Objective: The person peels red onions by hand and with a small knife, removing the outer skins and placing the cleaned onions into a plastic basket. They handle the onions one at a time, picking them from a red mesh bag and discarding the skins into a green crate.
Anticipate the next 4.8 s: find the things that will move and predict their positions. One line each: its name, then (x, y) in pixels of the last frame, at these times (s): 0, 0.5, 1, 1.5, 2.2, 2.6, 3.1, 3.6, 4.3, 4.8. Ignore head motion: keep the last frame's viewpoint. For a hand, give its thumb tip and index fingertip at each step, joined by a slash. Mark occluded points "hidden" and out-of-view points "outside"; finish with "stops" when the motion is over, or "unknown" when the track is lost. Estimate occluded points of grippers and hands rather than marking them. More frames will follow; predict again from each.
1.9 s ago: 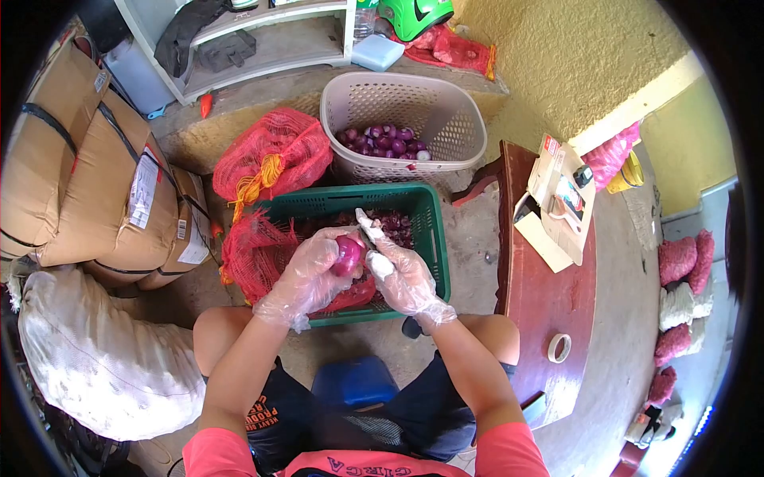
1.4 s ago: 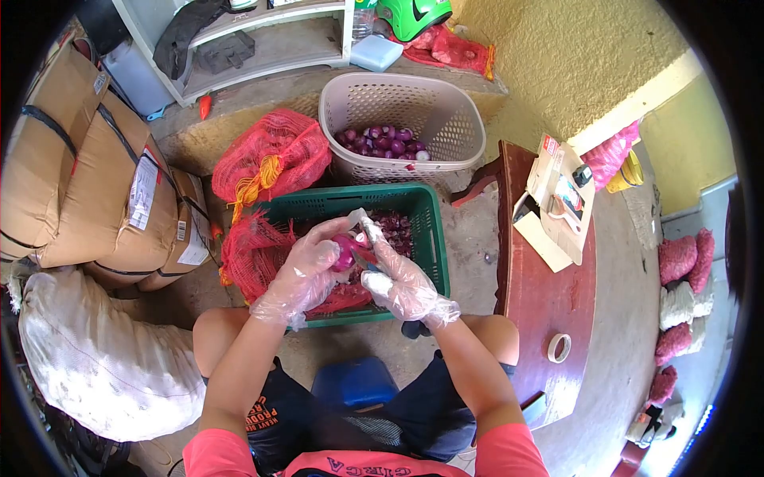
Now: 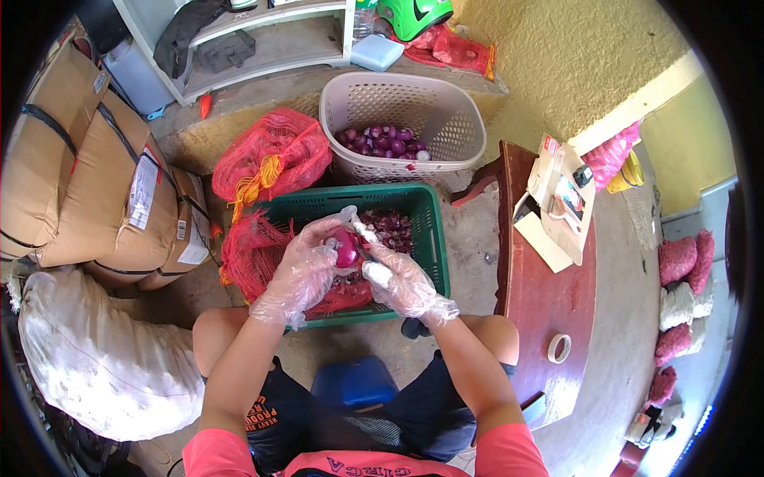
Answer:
left hand: (336, 251)/(340, 219) (331, 254)/(338, 220) (332, 253)/(335, 218) (333, 252)/(337, 217) (331, 255)/(338, 221) (334, 251)/(338, 218) (332, 252)/(337, 217) (331, 255)/(335, 218) (318, 243)/(339, 216) (315, 228)/(348, 217)
right hand: (369, 261)/(352, 254) (369, 259)/(360, 232) (366, 262)/(352, 251) (366, 266)/(351, 249) (373, 256)/(361, 231) (366, 264)/(351, 251) (369, 257)/(362, 260) (363, 262)/(350, 250) (369, 268)/(361, 235) (357, 280)/(352, 238)

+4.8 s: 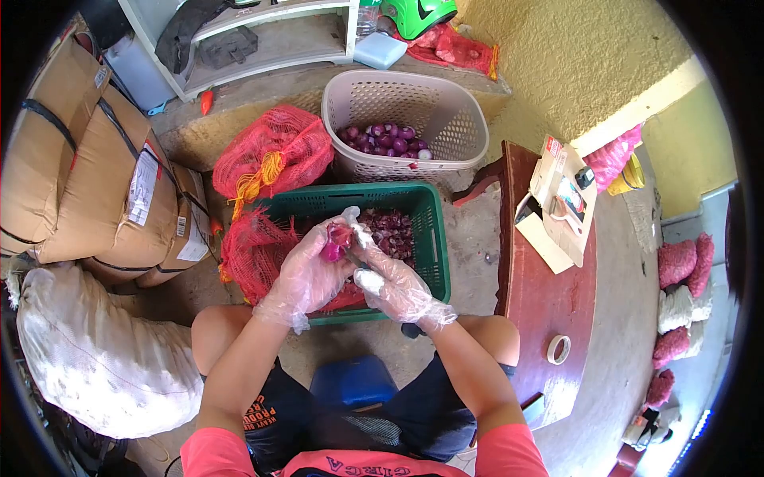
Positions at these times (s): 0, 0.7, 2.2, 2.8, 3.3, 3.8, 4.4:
small blue-handled knife: (357, 261) (354, 256) (367, 245) (368, 247) (362, 247) (362, 245) (368, 240)
left hand: (318, 226)/(350, 216) (323, 233)/(351, 217) (343, 244)/(350, 223) (337, 246)/(336, 216) (350, 261)/(343, 219) (345, 256)/(339, 217) (335, 251)/(339, 212)
right hand: (359, 279)/(354, 236) (357, 271)/(350, 239) (368, 254)/(355, 230) (366, 267)/(364, 223) (362, 265)/(355, 231) (364, 258)/(354, 229) (370, 256)/(359, 224)

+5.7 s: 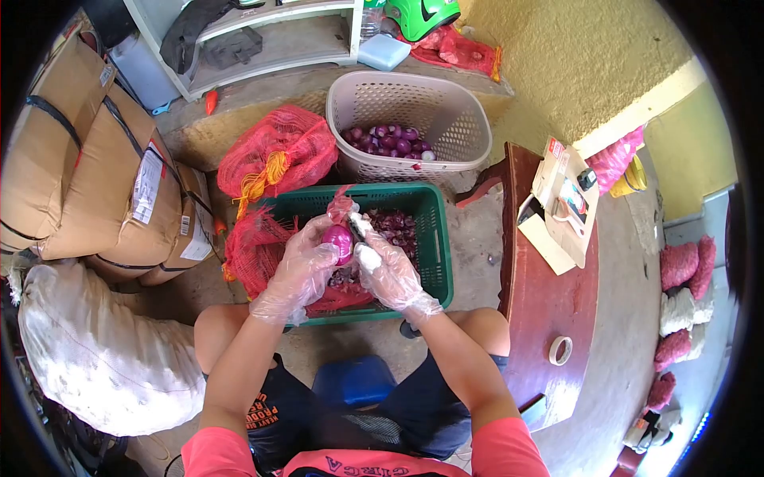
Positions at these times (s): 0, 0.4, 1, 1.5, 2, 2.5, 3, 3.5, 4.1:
red onion: (338, 243) (338, 243) (336, 240) (338, 241) (337, 237) (341, 243) (346, 242) (334, 236) (358, 255)
small blue-handled knife: (357, 236) (360, 236) (361, 244) (368, 234) (366, 251) (365, 249) (373, 235) (380, 231) (386, 280)
left hand: (335, 248)/(340, 217) (334, 249)/(341, 215) (335, 241)/(341, 214) (334, 248)/(342, 218) (339, 246)/(335, 217) (341, 245)/(347, 216) (340, 251)/(343, 216) (330, 242)/(335, 211) (365, 266)/(363, 226)
right hand: (357, 253)/(352, 224) (359, 250)/(355, 218) (362, 257)/(349, 230) (368, 248)/(361, 219) (366, 266)/(365, 215) (368, 268)/(359, 228) (375, 249)/(364, 216) (377, 249)/(374, 210) (366, 239)/(363, 222)

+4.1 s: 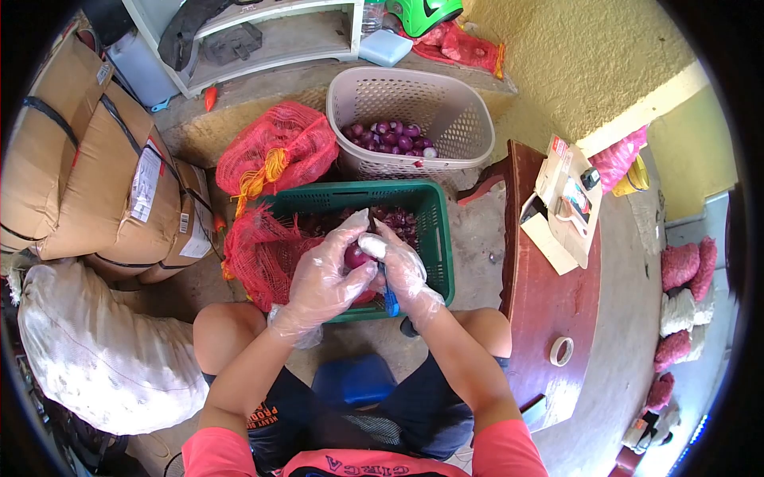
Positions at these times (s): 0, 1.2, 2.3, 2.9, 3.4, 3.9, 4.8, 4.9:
red onion: (357, 255) (382, 244) (362, 243) (343, 250) (344, 255) (346, 249) (348, 242) (345, 241)
small blue-handled knife: (386, 280) (403, 263) (383, 244) (372, 250) (363, 251) (364, 236) (371, 235) (378, 242)
left hand: (365, 266)/(362, 225) outside (348, 238)/(360, 227) (333, 230)/(349, 219) (342, 238)/(353, 225) (346, 235)/(354, 225) (334, 226)/(355, 219) (330, 225)/(354, 218)
right hand: (365, 238)/(362, 220) (391, 230)/(387, 209) (357, 253)/(371, 208) (367, 266)/(379, 205) (368, 269)/(361, 246) (368, 253)/(361, 224) (372, 251)/(364, 224) (371, 259)/(374, 215)

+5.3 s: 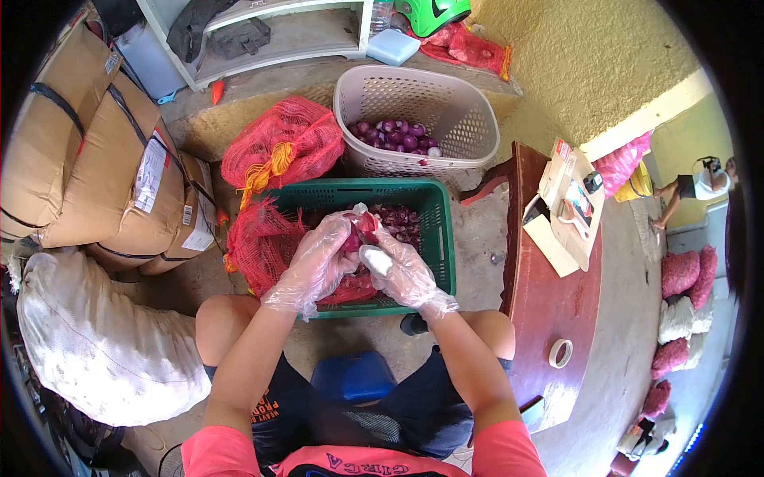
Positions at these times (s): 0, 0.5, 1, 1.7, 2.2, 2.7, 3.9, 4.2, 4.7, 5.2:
red onion: (352, 237) (350, 235) (349, 238) (344, 235) (339, 228) (350, 236) (349, 239) (349, 239) (347, 246) (330, 232)
small blue-handled knife: (368, 240) (367, 229) (382, 235) (367, 233) (387, 227) (367, 245) (378, 230) (367, 242) (380, 223) (389, 232)
left hand: (341, 221)/(359, 214) (337, 218)/(356, 212) (342, 227)/(354, 214) (360, 243)/(356, 222) (334, 226)/(342, 212) (347, 230)/(358, 214) (337, 229)/(357, 219) (346, 234)/(357, 218) (347, 245)/(358, 224) (315, 227)/(341, 208)
right hand: (364, 257)/(359, 232) (366, 242)/(362, 219) (380, 256)/(380, 214) (370, 249)/(361, 220) (384, 244)/(383, 207) (370, 253)/(356, 236) (375, 248)/(372, 215) (368, 255)/(355, 235) (380, 240)/(374, 214) (381, 245)/(387, 199)

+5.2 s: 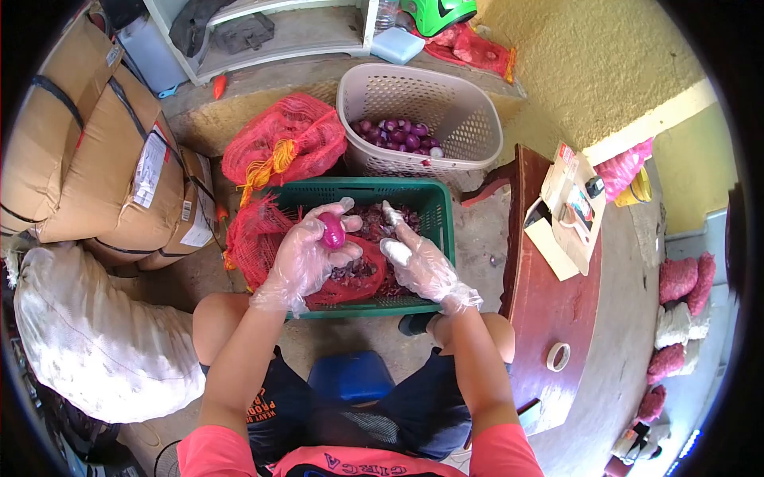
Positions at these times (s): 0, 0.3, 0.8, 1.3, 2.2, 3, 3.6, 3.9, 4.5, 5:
red onion: (332, 231) (344, 237) (330, 225) (400, 122) hidden hidden hidden hidden hidden hidden
small blue-handled knife: (392, 233) (389, 237) (398, 257) (398, 258) (398, 253) (397, 251) (395, 248) (394, 247) (398, 247) (369, 257)
left hand: (317, 227)/(344, 207) (327, 231)/(352, 213) (327, 213)/(333, 204) (373, 137)/(377, 124) (331, 288)/(330, 282) (328, 275)/(324, 266) (338, 285)/(326, 264) (341, 282)/(333, 269) (357, 273)/(357, 258) (353, 267)/(351, 227)
right hand: (384, 246)/(391, 199) (384, 253)/(392, 219) (398, 272)/(404, 238) (397, 270)/(406, 241) (396, 265)/(403, 233) (397, 264)/(403, 231) (393, 259)/(400, 227) (394, 258)/(400, 227) (396, 257)/(406, 223) (368, 266)/(374, 224)

